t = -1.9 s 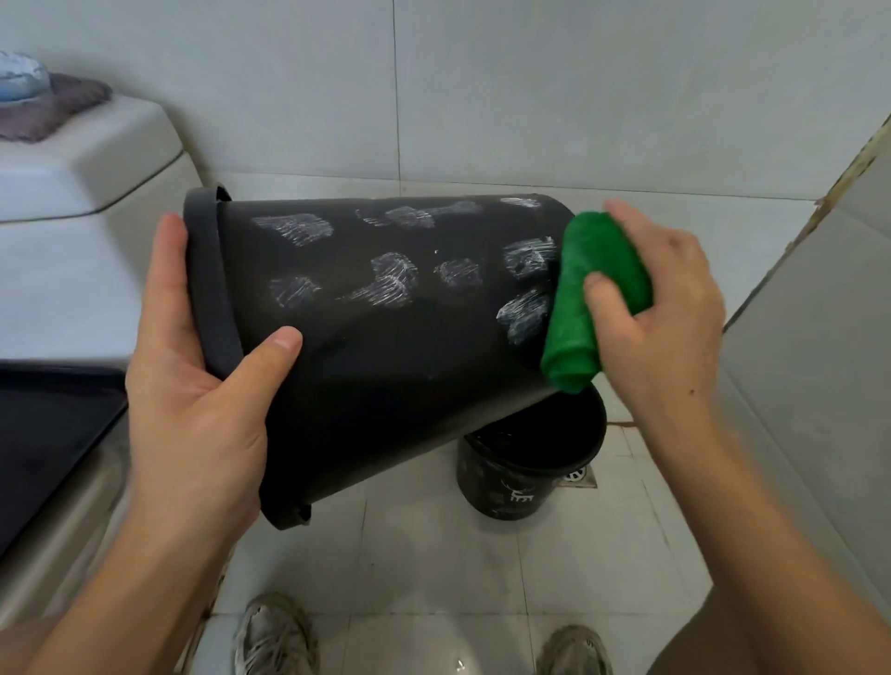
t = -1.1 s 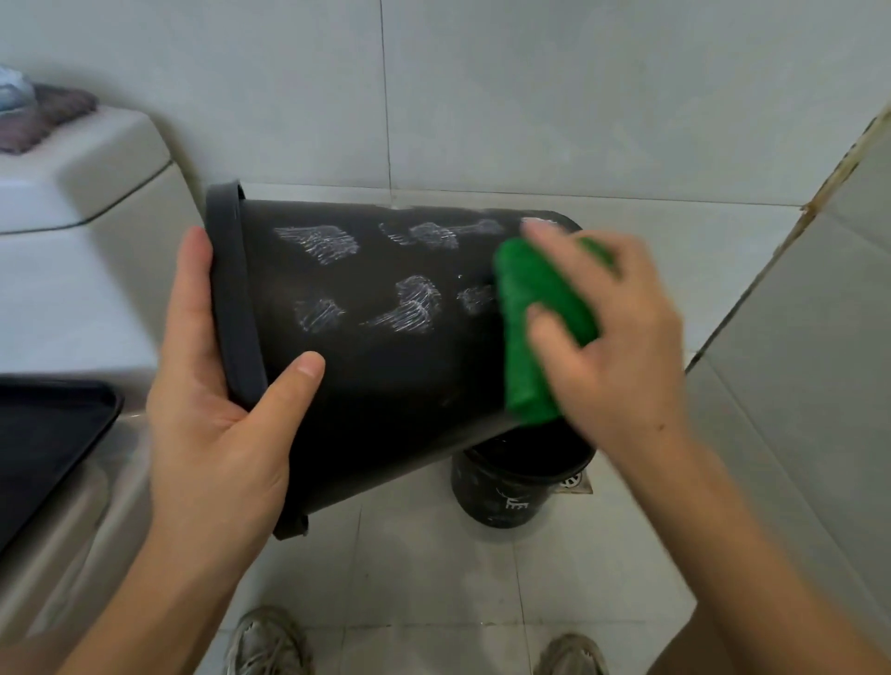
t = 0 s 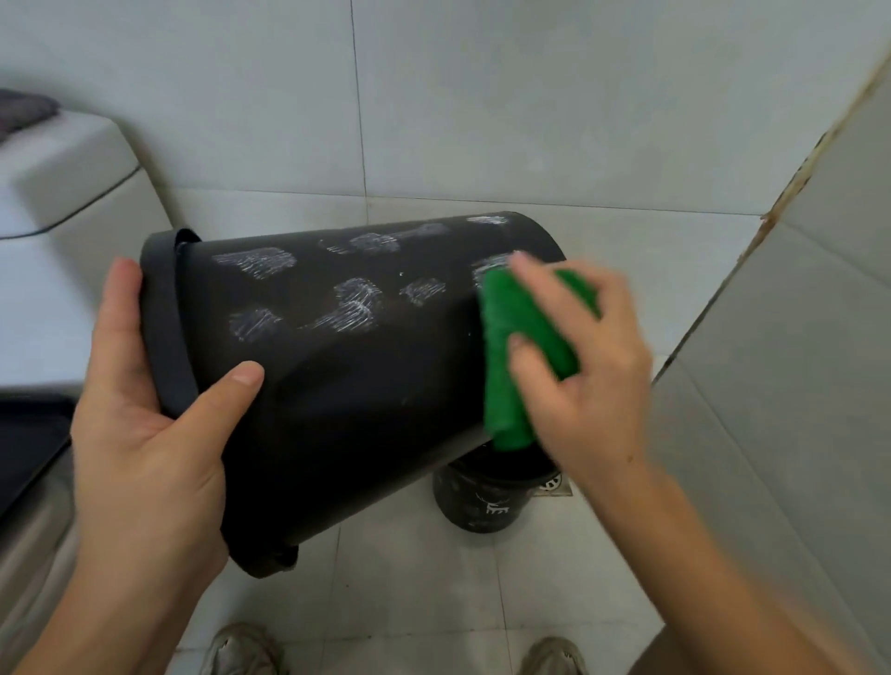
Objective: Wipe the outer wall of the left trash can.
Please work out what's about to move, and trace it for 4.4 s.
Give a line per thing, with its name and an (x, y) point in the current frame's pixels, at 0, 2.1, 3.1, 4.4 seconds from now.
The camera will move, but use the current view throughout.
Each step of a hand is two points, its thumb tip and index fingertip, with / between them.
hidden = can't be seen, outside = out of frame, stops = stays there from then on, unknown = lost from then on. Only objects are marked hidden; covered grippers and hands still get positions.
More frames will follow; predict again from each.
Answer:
green cleaning cloth: (521, 348) (464, 382) (550, 375) (462, 342)
left hand: (257, 364)/(155, 281) (225, 343)/(148, 275) (239, 404)/(194, 260) (300, 352)/(205, 255)
right hand: (520, 331)/(513, 253) (480, 368)/(459, 289) (557, 351)/(548, 308) (463, 318)/(477, 263)

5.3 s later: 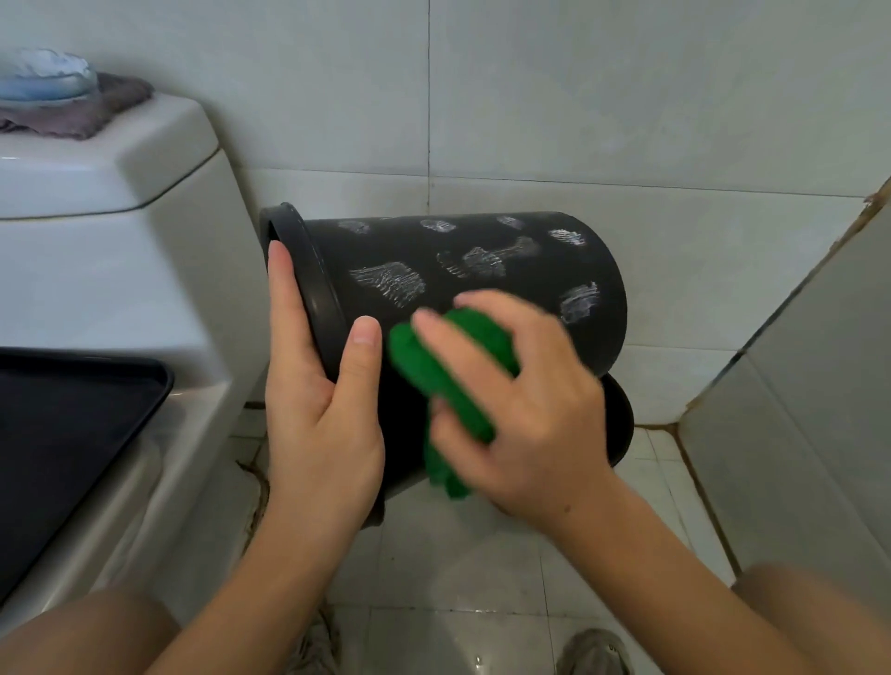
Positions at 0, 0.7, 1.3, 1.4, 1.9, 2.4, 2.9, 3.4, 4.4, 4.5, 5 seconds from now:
black trash can with deer print: (439, 327) (428, 348) (415, 338) (417, 338) (423, 344) (417, 358) (421, 343) (441, 337) (418, 331) (407, 329) (414, 333)
green cleaning cloth: (448, 390) (510, 345) (616, 305) (615, 311) (555, 376) (586, 333) (611, 318) (465, 418) (499, 384) (459, 408) (424, 444)
left hand: (366, 320)/(280, 239) (370, 333)/(278, 246) (317, 316)/(228, 217) (315, 315)/(223, 213) (320, 324)/(223, 213) (335, 347)/(245, 235) (332, 343)/(243, 224) (379, 349)/(284, 239) (385, 343)/(298, 251) (376, 346)/(290, 254) (355, 343)/(274, 255)
right hand: (456, 365)/(438, 293) (508, 319)/(516, 245) (627, 280)/(640, 217) (623, 289)/(636, 225) (552, 352)/(544, 282) (595, 304)/(602, 243) (621, 298)/(627, 234) (471, 397)/(459, 324) (504, 353)/(492, 298) (455, 388)/(440, 331) (409, 424)/(389, 372)

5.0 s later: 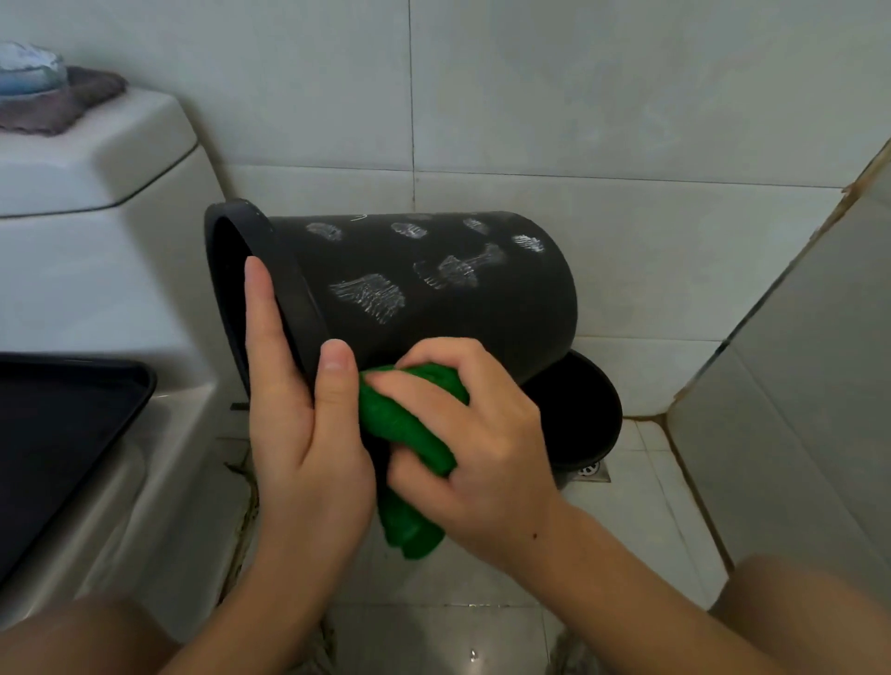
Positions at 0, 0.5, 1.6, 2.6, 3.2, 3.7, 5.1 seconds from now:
black trash can with deer print: (397, 327) (397, 341) (408, 354) (398, 349) (418, 341) (410, 351) (415, 367)
green cleaning cloth: (409, 438) (480, 379) (557, 341) (530, 376) (633, 345) (597, 375) (607, 377)
left hand: (336, 338)/(251, 250) (329, 332)/(249, 242) (297, 338)/(232, 246) (276, 319)/(214, 226) (325, 346)/(272, 232) (289, 385)/(274, 277) (332, 344)/(326, 238)
right hand: (394, 419)/(373, 368) (481, 350)/(466, 301) (564, 306)/(558, 261) (534, 344)/(519, 300) (638, 292)/(619, 280) (607, 329)/(593, 301) (621, 328)/(607, 303)

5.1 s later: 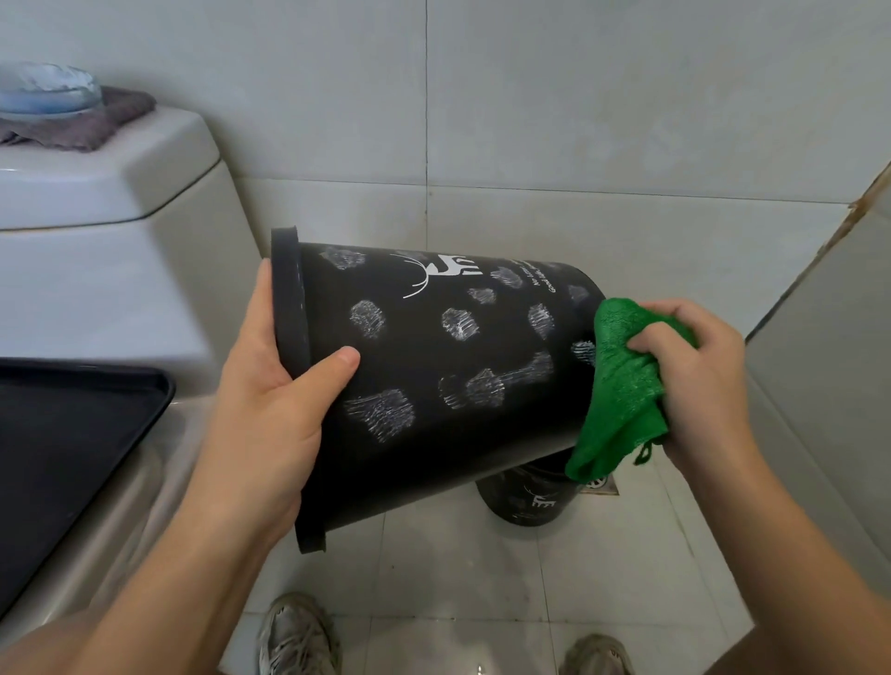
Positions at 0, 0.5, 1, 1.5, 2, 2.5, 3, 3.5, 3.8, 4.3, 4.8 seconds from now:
black trash can with deer print: (434, 376) (434, 373) (417, 365) (425, 357) (409, 356) (418, 351) (420, 359) (414, 356) (417, 354) (422, 364) (417, 356)
green cleaning cloth: (621, 387) (579, 348) (560, 333) (513, 372) (538, 346) (518, 371) (527, 372) (522, 371) (543, 355) (504, 381) (507, 381)
left hand: (356, 352)/(353, 252) (356, 352)/(332, 245) (337, 350)/(315, 255) (348, 343)/(314, 242) (336, 340)/(295, 238) (349, 345)/(302, 236) (363, 352)/(313, 249) (351, 349)/(298, 241) (360, 349)/(305, 245) (369, 356)/(315, 251) (361, 347)/(302, 242)
right hand: (634, 339)/(620, 315) (574, 324)/(605, 283) (528, 324)/(571, 261) (513, 353)/(511, 292) (542, 322)/(545, 265) (521, 342)/(524, 285) (528, 339)/(531, 284) (519, 349)/(526, 283) (539, 331)/(550, 270) (505, 351)/(499, 291) (504, 358)/(503, 301)

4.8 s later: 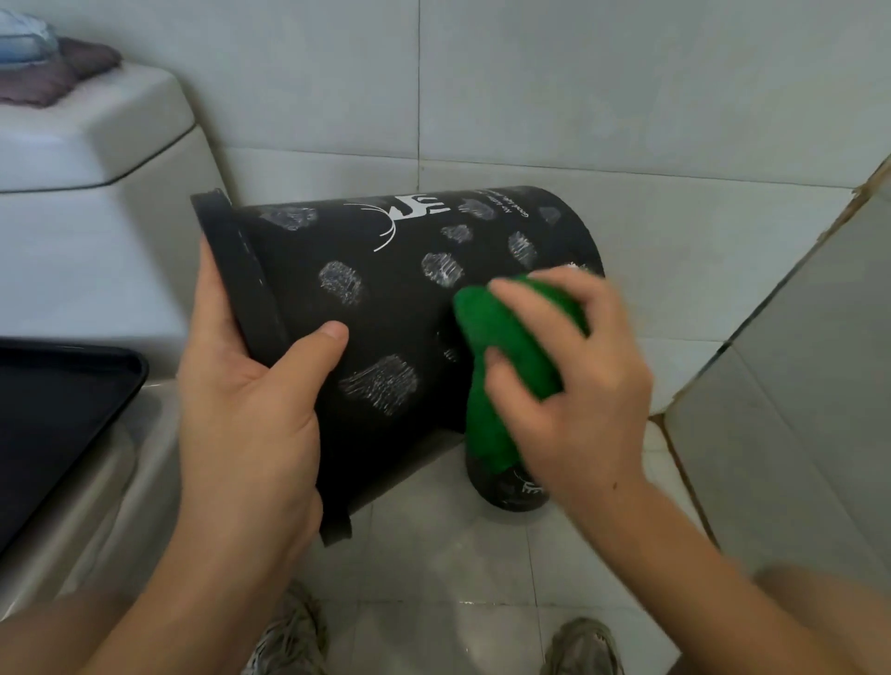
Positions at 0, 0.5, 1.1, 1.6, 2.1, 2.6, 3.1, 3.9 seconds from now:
black trash can with deer print: (404, 337) (407, 344) (405, 350) (394, 343) (404, 350) (403, 353) (384, 359) (392, 333)
green cleaning cloth: (501, 365) (461, 397) (459, 402) (451, 407) (472, 386) (413, 466) (491, 376) (549, 345)
left hand: (342, 325)/(275, 207) (350, 299)/(301, 225) (360, 303)/(311, 230) (354, 307)/(279, 222) (357, 301)/(300, 226) (335, 310)/(300, 241) (320, 300)/(279, 225) (311, 306)/(271, 192)
right hand: (498, 340)/(498, 278) (451, 357)/(446, 298) (451, 368)/(438, 309) (441, 385)/(436, 325) (472, 342)/(466, 282) (397, 433)/(370, 380) (488, 330)/(483, 280) (556, 303)/(551, 256)

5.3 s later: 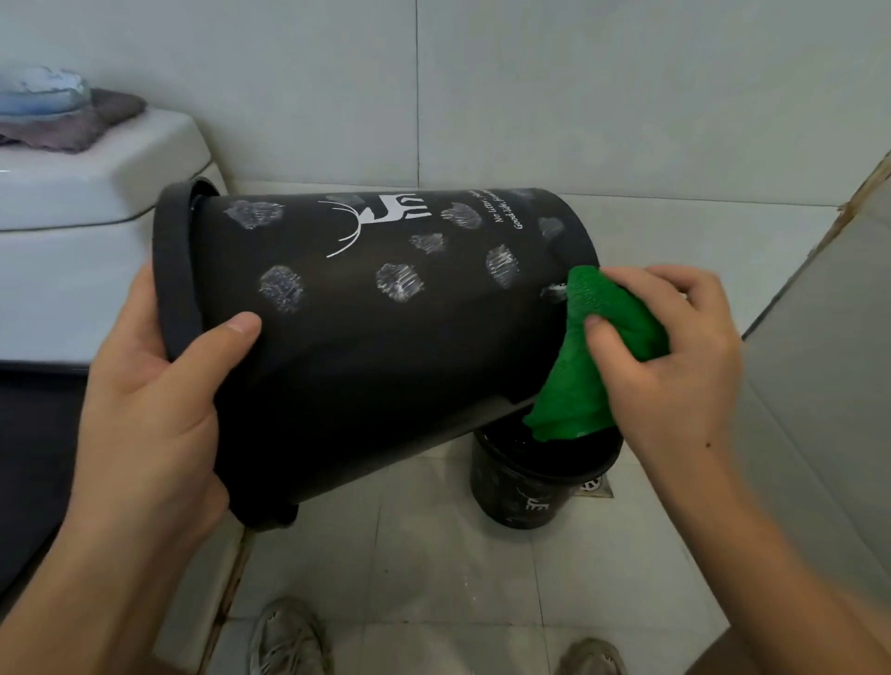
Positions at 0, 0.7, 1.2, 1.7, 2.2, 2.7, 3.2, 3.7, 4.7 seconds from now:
black trash can with deer print: (379, 337) (379, 334) (395, 340) (381, 332) (388, 326) (398, 326) (386, 384) (389, 375) (409, 361)
green cleaning cloth: (588, 353) (581, 349) (551, 372) (588, 345) (574, 363) (601, 354) (560, 396) (565, 391) (564, 334)
left hand: (253, 312)/(239, 243) (271, 319)/(249, 252) (276, 337)/(269, 248) (281, 328)/(257, 250) (298, 355)/(240, 221) (313, 379)/(252, 223) (290, 369)/(266, 304) (282, 322)/(271, 244) (342, 376)/(273, 230)
right hand: (599, 313)/(603, 268) (587, 302)/(583, 259) (551, 331)/(550, 286) (597, 300)/(602, 258) (584, 318)/(613, 295) (614, 301)/(630, 299) (567, 342)/(595, 334) (571, 336)/(597, 329) (535, 334)/(589, 254)

